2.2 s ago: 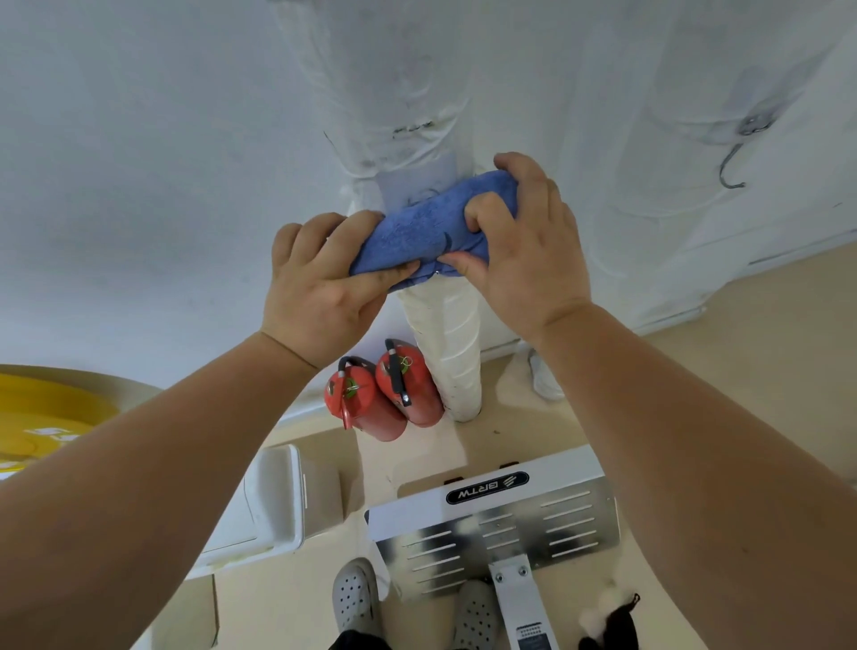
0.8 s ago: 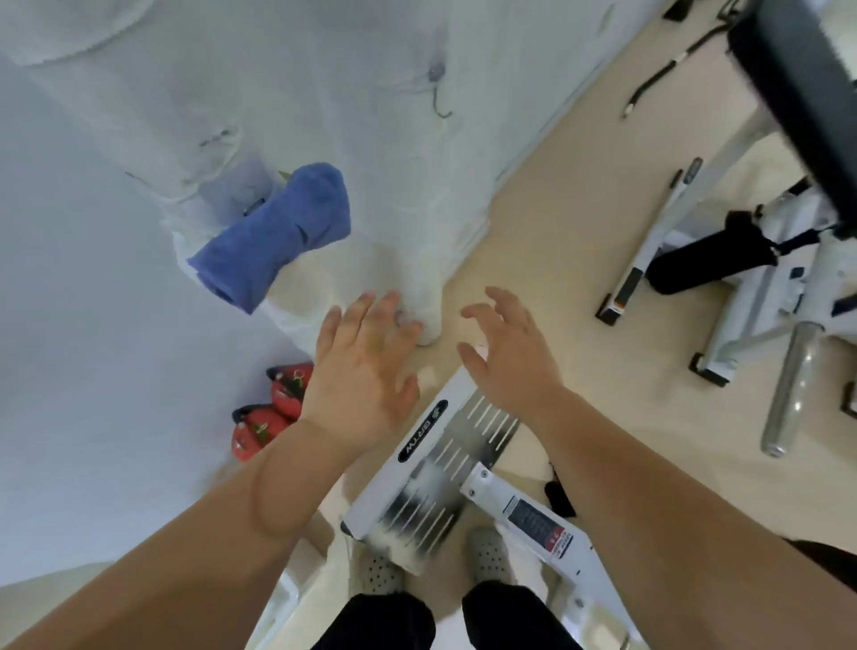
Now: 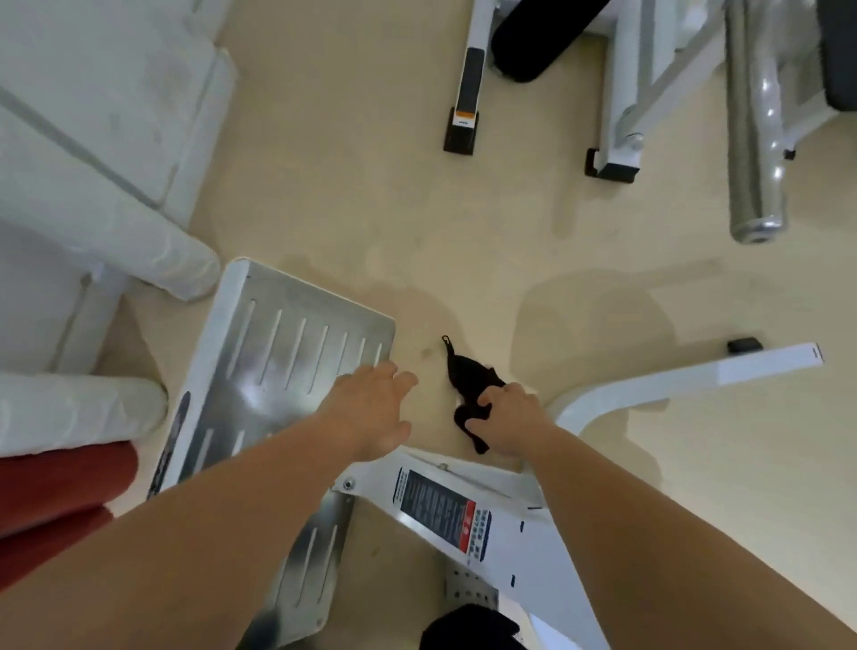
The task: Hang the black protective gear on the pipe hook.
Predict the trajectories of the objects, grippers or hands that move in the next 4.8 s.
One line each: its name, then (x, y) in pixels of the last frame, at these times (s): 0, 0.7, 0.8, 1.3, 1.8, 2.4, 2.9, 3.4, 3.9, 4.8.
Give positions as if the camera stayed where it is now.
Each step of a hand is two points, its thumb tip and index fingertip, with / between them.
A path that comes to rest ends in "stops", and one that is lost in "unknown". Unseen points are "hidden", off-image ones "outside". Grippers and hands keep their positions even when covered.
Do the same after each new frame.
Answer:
black wrist wrap: (470, 385) (476, 387) (475, 385) (382, 397) hidden hidden hidden hidden hidden hidden
left hand: (412, 419)/(415, 372) (457, 411)/(465, 394) (452, 406)/(457, 391) (369, 359)/(385, 382) unknown
right hand: (468, 418)/(482, 399) (478, 412)/(479, 408) (477, 402)/(471, 396) (385, 481)/(371, 462) unknown

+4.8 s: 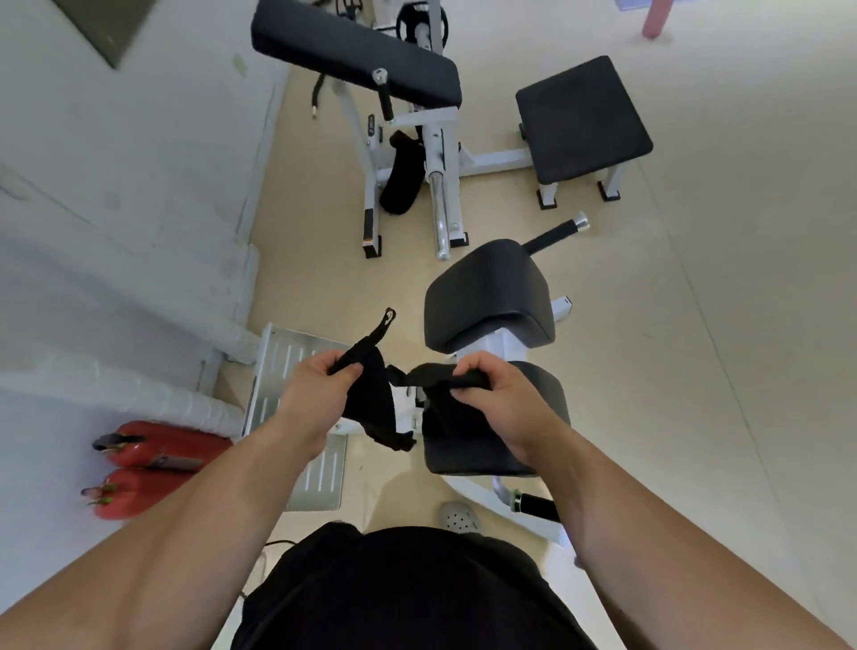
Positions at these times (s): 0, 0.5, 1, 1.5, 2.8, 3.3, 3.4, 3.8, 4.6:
black wrist wrap: (372, 395) (155, 455) outside outside outside outside outside outside outside
black wrist wrap: (453, 402) (292, 396) (40, 471) outside (91, 332) (69, 323) (51, 329) outside outside
left hand: (356, 370)/(366, 367) (109, 435)/(116, 427) outside outside outside outside outside outside outside
right hand: (456, 391)/(452, 382) (232, 383)/(237, 314) outside outside outside outside outside outside outside

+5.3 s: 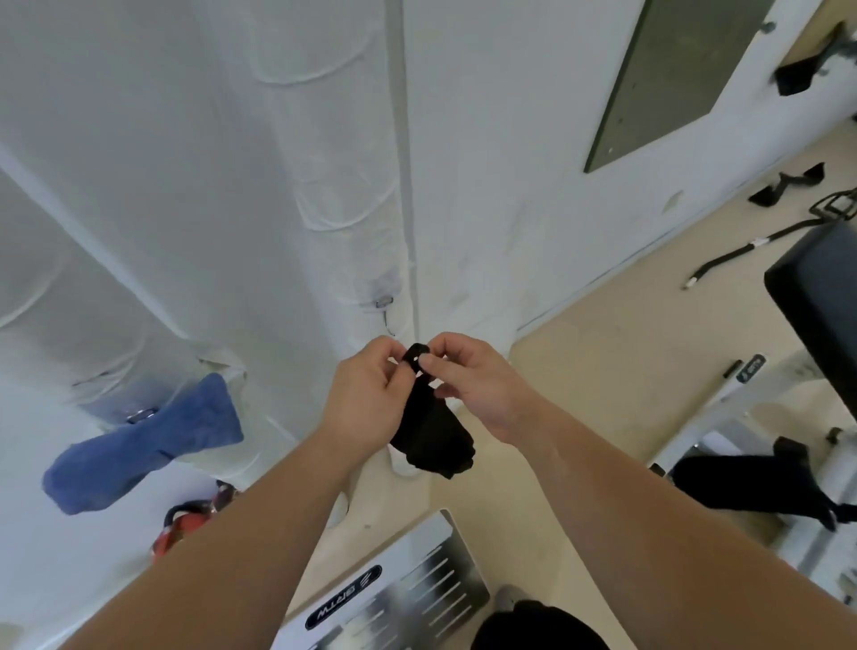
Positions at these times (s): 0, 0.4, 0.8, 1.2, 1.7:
black wrist wrap: (426, 429) (408, 431) (389, 428) (408, 388) (391, 383)
black wrist wrap: (439, 432) (417, 433) (401, 425) (417, 389) (399, 386)
left hand: (402, 362)/(408, 370) (378, 369)/(389, 371) (390, 374)/(399, 391) (371, 336)/(371, 346) (375, 332)/(379, 342)
right hand: (421, 360)/(427, 372) (410, 371)/(421, 380) (414, 373)/(420, 382) (406, 331)/(410, 338) (394, 332)/(400, 336)

